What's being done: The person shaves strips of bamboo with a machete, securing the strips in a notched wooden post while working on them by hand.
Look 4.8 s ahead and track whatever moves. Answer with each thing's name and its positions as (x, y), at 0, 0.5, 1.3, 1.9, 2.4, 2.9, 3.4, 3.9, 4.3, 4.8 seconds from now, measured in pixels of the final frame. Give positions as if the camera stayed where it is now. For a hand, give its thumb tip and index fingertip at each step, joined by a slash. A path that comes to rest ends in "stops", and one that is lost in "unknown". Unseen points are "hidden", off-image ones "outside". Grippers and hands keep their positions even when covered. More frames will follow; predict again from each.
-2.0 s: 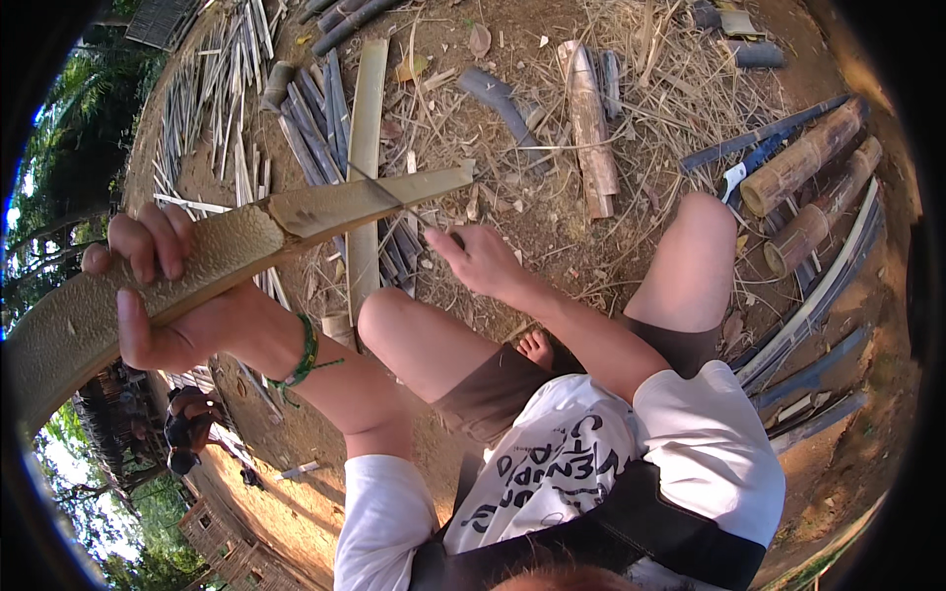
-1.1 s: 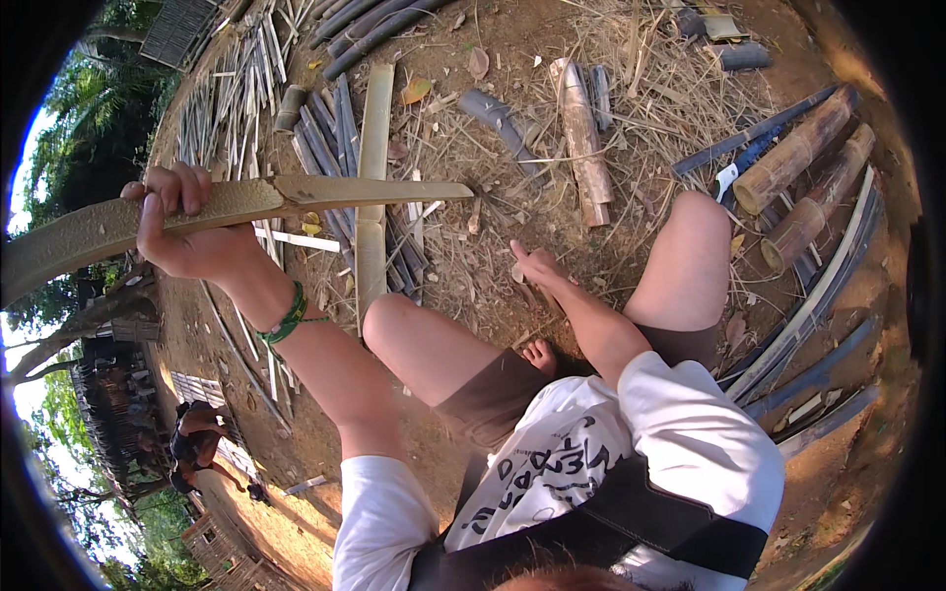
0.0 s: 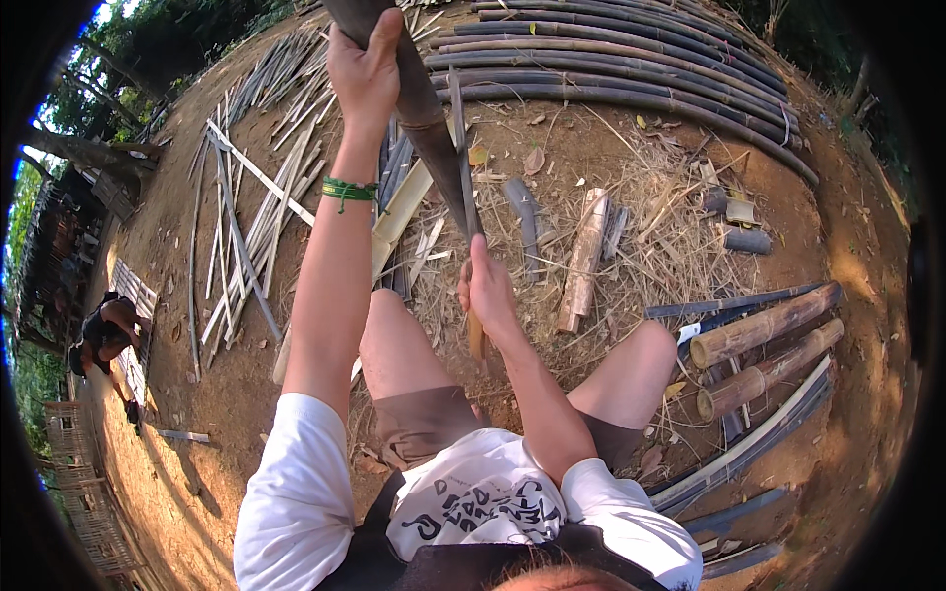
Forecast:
machete with wooden handle: (467, 192) (462, 159) (490, 199) (463, 186) (483, 205) (502, 285) (568, 150) (624, 131) (743, 195) (760, 201)
wide bamboo slat, dark outside and pale inside: (418, 106) (417, 107) (436, 147) (437, 129) (443, 125) (446, 98) (481, 90) (596, 99) (702, 161) (690, 192)
left hand: (390, 15)/(382, 23) (366, 56)/(369, 45) (375, 78)/(378, 69) (395, 59)/(389, 67) outside/(405, 10) outside outside (588, 116)/(579, 54) (500, 268)/(456, 252) (545, 253)/(530, 224)
right hand: (482, 239)/(468, 287) (467, 228)/(454, 278) (470, 263)/(464, 303) (480, 258)/(468, 302) (489, 260)/(479, 297) (500, 316)/(501, 347) (512, 201)/(517, 221) (535, 167)/(547, 178) (690, 168)/(694, 170) (746, 185)/(732, 205)

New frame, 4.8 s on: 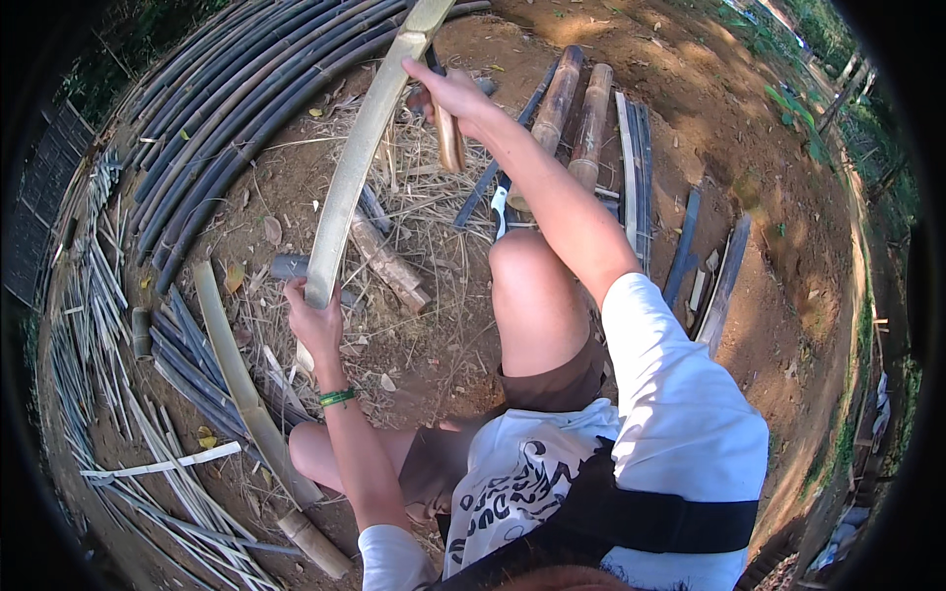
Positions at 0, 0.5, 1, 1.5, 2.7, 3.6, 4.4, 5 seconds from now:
machete with wooden handle: (433, 66) (459, 239) (473, 233) stops
wide bamboo slat, dark outside and pale inside: (372, 126) (401, 135) (492, 120) (679, 290) (723, 264) stops
narrow dark bamboo slat: (683, 248) (683, 248) (683, 248) (683, 248) (683, 248) (727, 306) (720, 285) (727, 259)
left hand: (337, 287)/(305, 284) (385, 303)/(374, 305) (504, 199)/(491, 196) (386, 258)/(378, 243) (368, 284)/(359, 272) (375, 284)/(365, 274) (363, 308)/(354, 299) (343, 339)/(328, 333)
right hand: (408, 70)/(415, 95) (465, 277)/(476, 264) (491, 265)/(508, 239) (646, 378)/(670, 373) (622, 385)/(647, 381) (671, 384)/(700, 383) (669, 355)/(695, 346) (663, 270)/(675, 266)

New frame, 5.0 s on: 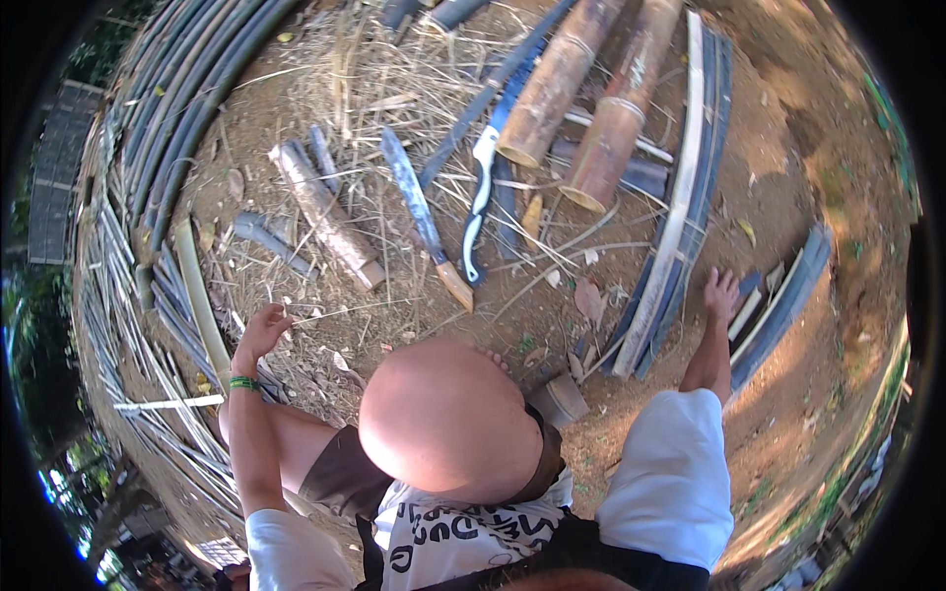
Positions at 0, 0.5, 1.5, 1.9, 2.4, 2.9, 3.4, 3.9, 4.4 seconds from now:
machete with wooden handle: (421, 219) (421, 219) (398, 226) (401, 229) (413, 217) (329, 201) (93, 180) (68, 377) (74, 385)
half-round split bamboo section: (203, 313) (203, 313) (203, 313) (203, 313) (206, 374) (107, 469) (82, 235) (118, 264) (124, 263)
left hand: (290, 320)/(280, 307) (309, 276)/(296, 267) (304, 268)/(295, 276) (214, 393)/(213, 402) (281, 437)/(289, 433) (150, 456)/(151, 463) (41, 334)/(31, 344) (74, 369)/(60, 386) (77, 373)/(64, 391)
right hand: (714, 269)/(730, 265) (543, 277)/(551, 253) (468, 286)/(476, 265) (463, 286)/(475, 263) (481, 266)/(485, 250) (459, 226)/(469, 212) (205, 293)/(218, 262) (213, 445)/(221, 426) (217, 448)/(225, 423)

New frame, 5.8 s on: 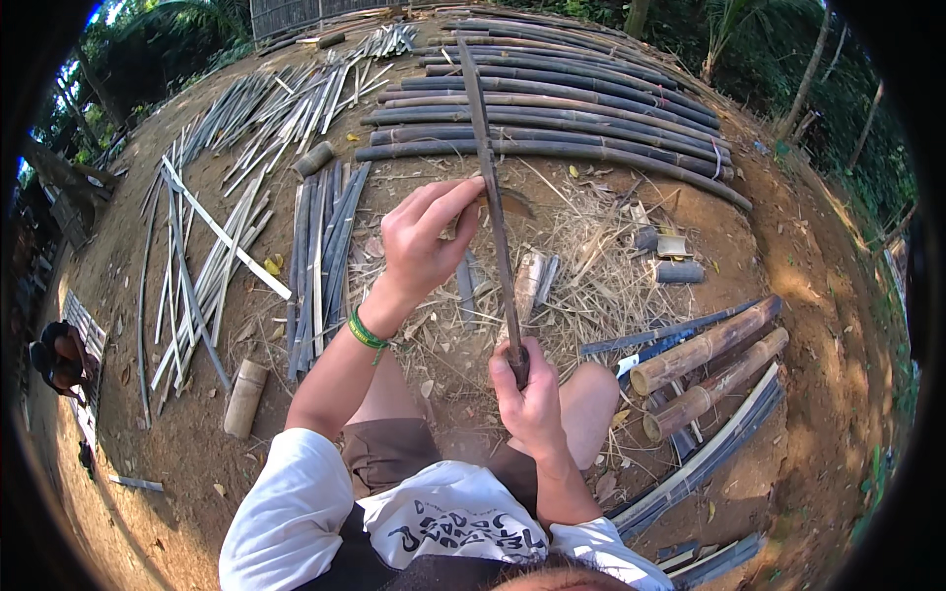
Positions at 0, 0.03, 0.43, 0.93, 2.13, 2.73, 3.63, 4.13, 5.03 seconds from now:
machete with wooden handle: (495, 214) (496, 214) (497, 212) (486, 207) (524, 184) (449, 71) (434, 27) (478, 33) (487, 94)
half-round split bamboo section: (495, 204) (496, 203) (489, 199) (475, 179) (505, 155) (494, 135) (480, 98) (491, 100) (515, 125)
short wooden log: (525, 293) (525, 293) (525, 293) (525, 293) (525, 293) (525, 293) (520, 315) (765, 124) (671, 129)
right hand: (494, 358)/(500, 359) (496, 358)/(501, 360) (502, 347)/(510, 356) (501, 324)/(513, 340) (531, 285)/(536, 304) (450, 159)/(399, 166) (500, 341)/(526, 337) (692, 173)/(754, 142) (637, 204)/(687, 167)

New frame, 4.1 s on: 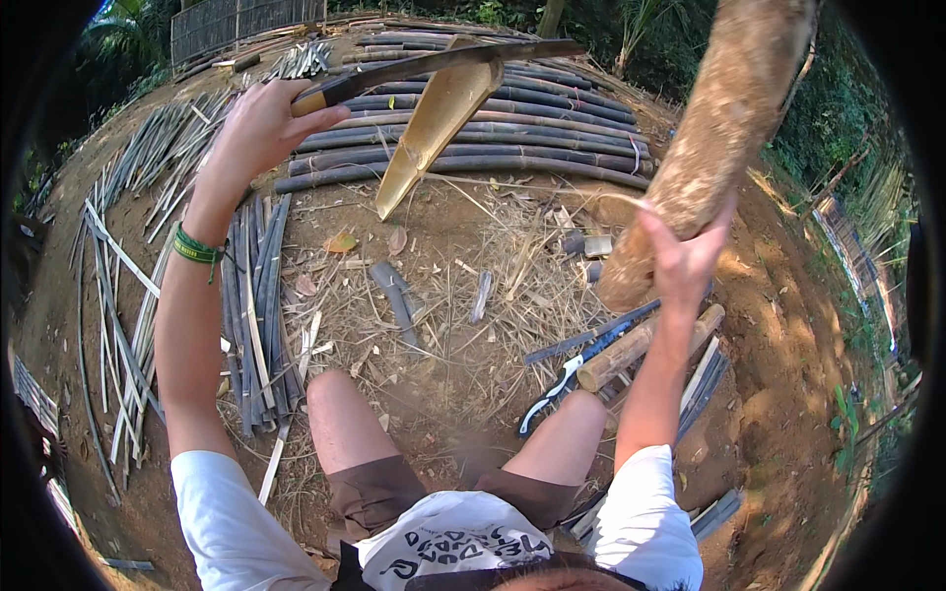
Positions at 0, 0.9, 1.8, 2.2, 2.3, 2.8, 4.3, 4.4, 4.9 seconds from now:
machete with wooden handle: (421, 65) (429, 130) (359, 129) (346, 142) (339, 147) (369, 82) (405, 152) (416, 150) (417, 171)
half-round split bamboo section: (429, 133) (450, 155) (393, 127) (374, 128) (381, 134) (434, 147) (461, 156) stops
short wooden log: (709, 148) (613, 154) (510, 227) (479, 382) (477, 374) (675, 173) (655, 52) (673, 42) (630, 84)
left hand: (344, 117)/(301, 123) (392, 170)/(347, 165) (355, 172)/(323, 191) (344, 197)/(325, 216) (327, 197)/(304, 213) (290, 128)/(257, 157) (383, 198)/(346, 215) (388, 198)/(351, 216) (392, 215)/(355, 222)
right hand: (643, 207)/(700, 168) (584, 232)/(630, 191) (477, 275)/(507, 248) (458, 397)/(484, 389) (464, 390)/(487, 379) (621, 249)/(660, 191) (625, 49)/(650, 19) (618, 56)/(660, 24) (611, 54)/(641, 16)

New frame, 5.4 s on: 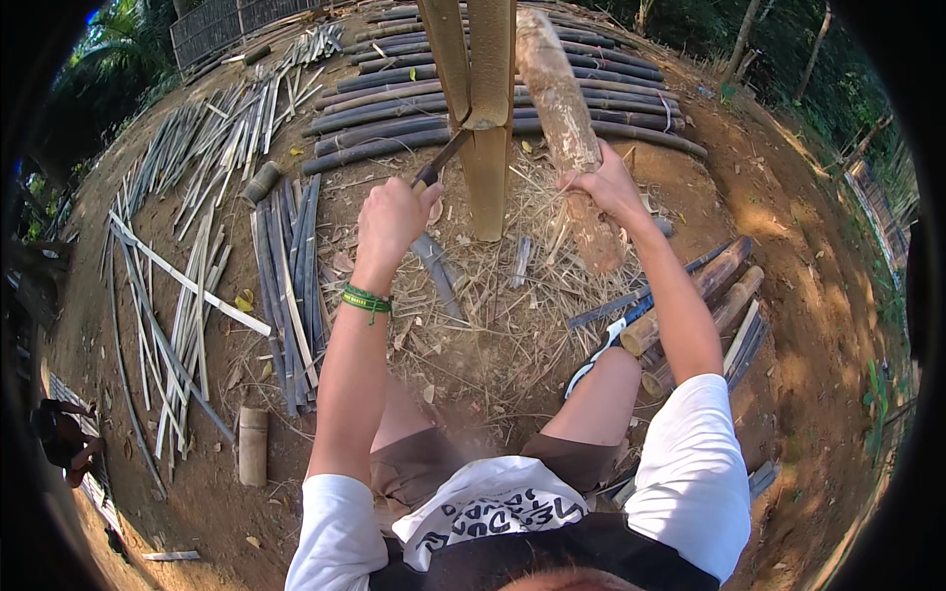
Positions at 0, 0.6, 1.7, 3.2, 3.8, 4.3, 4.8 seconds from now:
machete with wooden handle: (449, 149) (512, 153) (554, 216) (532, 199) (512, 209) (524, 220) (522, 213)
half-round split bamboo section: (486, 118) (547, 108) (559, 155) (545, 155) (547, 162) (512, 177) (518, 176)
short wooden log: (569, 136) (551, 339) (537, 344) stops
left hand: (438, 191)/(407, 203) (501, 171)/(487, 184) (575, 52)/(568, 43) (548, 55)/(549, 36) (563, 68)/(563, 47) (579, 27)/(513, 8) (503, 145)/(499, 123)
right hand: (565, 184)/(579, 149) (524, 311)/(556, 299) (551, 276)/(563, 269) (547, 248)/(558, 248) (508, 250)/(515, 266) (558, 253)/(577, 261) (561, 251)/(587, 261)

